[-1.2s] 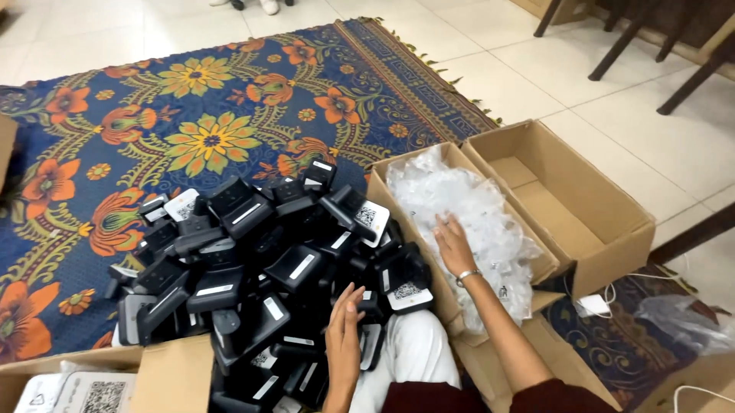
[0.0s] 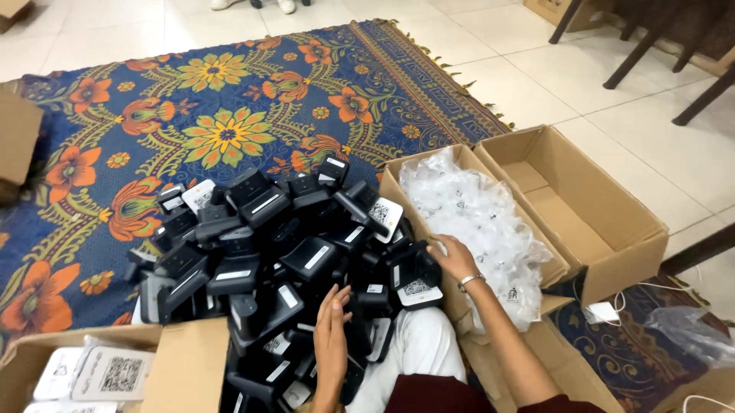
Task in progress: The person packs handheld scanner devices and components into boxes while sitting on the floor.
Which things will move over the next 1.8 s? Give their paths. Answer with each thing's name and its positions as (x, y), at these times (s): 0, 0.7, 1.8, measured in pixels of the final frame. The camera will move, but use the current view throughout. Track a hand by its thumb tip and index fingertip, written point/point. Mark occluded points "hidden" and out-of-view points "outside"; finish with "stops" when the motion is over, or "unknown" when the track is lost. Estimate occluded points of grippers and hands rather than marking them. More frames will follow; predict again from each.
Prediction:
bagged scanner device with white QR code face: (114, 375) outside outside
left hand: (332, 301)/(341, 288) outside (145, 407)/(135, 383)
right hand: (427, 249)/(430, 237) outside outside

